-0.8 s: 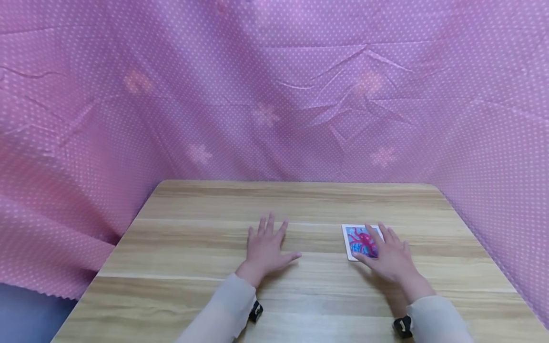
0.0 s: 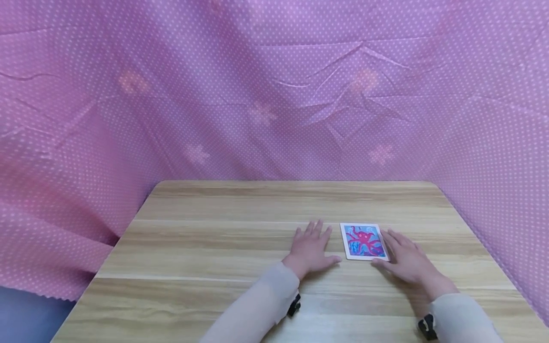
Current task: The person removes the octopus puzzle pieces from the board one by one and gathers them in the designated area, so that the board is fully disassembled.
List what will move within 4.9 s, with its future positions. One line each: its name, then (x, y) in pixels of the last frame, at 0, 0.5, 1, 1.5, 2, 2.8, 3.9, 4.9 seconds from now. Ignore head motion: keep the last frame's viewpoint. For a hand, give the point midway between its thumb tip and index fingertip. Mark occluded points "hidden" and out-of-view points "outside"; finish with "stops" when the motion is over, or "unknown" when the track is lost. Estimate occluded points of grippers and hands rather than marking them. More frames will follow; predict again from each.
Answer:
white square puzzle board: (365, 242) (364, 240) (362, 241) (346, 242) (328, 246) (302, 257) (298, 270) (300, 268)
left hand: (332, 242) (342, 244) (340, 244) (323, 246) (305, 252) (280, 264) (274, 275) (281, 275)
right hand: (372, 245) (373, 245) (373, 246) (356, 247) (338, 252) (314, 264) (311, 276) (283, 250)

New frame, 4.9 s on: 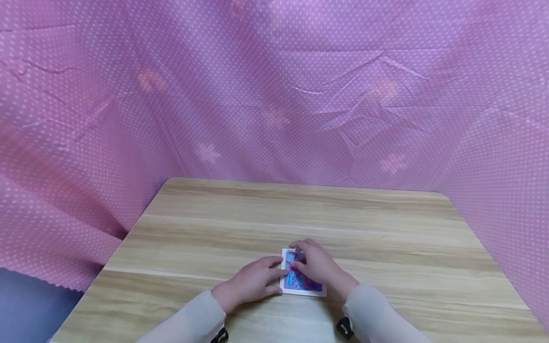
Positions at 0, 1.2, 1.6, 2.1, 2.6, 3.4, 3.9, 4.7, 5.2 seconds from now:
light blue corner puzzle piece with pink tentacle: (291, 258) (291, 254) (290, 258) (297, 260) (324, 260) (335, 260) (338, 267) stops
right hand: (287, 255) (284, 256) (285, 258) (293, 256) (320, 256) (332, 257) (324, 253) (301, 266) (298, 272)

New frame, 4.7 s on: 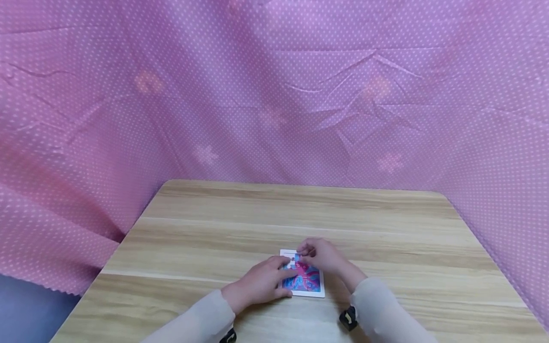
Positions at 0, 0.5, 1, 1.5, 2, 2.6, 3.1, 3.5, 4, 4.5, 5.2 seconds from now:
blue edge puzzle piece with octopus head: (301, 259) (300, 259) (302, 256) (300, 255) (319, 251) (341, 254) (346, 257) stops
right hand: (295, 256) (291, 261) (292, 259) (297, 252) (316, 247) (337, 250) (342, 254) (343, 254) (334, 251) (310, 258) (305, 265)

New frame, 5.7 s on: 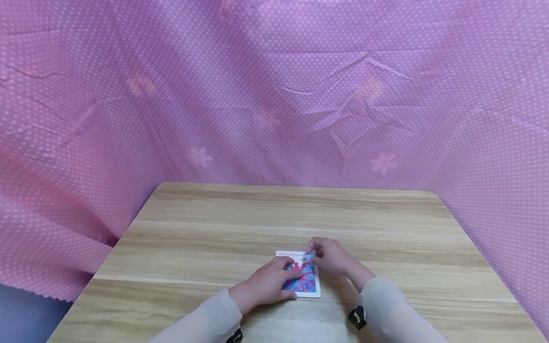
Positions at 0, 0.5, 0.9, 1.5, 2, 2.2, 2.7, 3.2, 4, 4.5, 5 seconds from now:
light blue corner puzzle piece: (309, 259) (322, 255) (342, 254) (360, 260) stops
blue edge puzzle piece with pink tentacles: hidden hidden hidden hidden hidden hidden (285, 269) (285, 269) (284, 269) (286, 270) (296, 266)
right hand: (305, 258) (317, 251) (337, 251) (355, 257) (357, 259) (353, 256) (324, 250) (296, 254) (282, 266) (284, 267) (296, 259)

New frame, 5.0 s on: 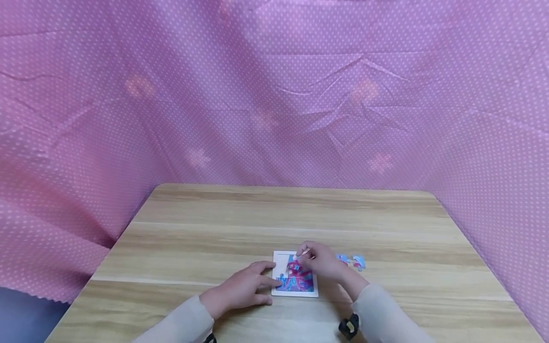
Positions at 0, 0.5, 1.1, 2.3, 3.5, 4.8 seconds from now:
blue edge puzzle piece with pink tentacles: (294, 266) (321, 264) (326, 276) stops
pink octopus body puzzle piece: (295, 275) (295, 275) (295, 275) (295, 275) (298, 269) (340, 275)
right hand: (294, 258) (320, 260) (326, 270) (299, 261) (294, 261) (336, 267)

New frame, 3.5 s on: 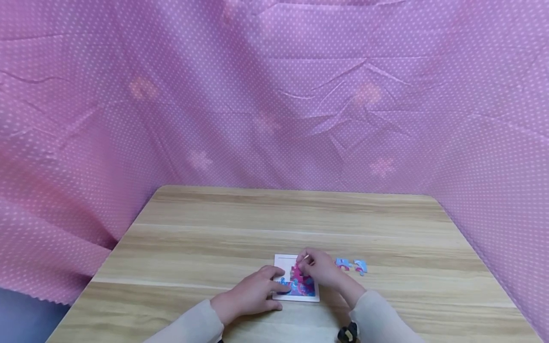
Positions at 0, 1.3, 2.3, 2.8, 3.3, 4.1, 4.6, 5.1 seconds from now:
pink octopus body puzzle piece: (298, 272) (340, 280) stops
blue and pink striped edge puzzle piece: (307, 277) (307, 277) (307, 277) (307, 277) (306, 276) (314, 274) (338, 276) (359, 283)
left hand: (284, 296) (283, 298) (287, 297) (295, 300) stops
right hand: (294, 265) (336, 271) (329, 269) (308, 268) (304, 269) (312, 268) (337, 272) (354, 280)

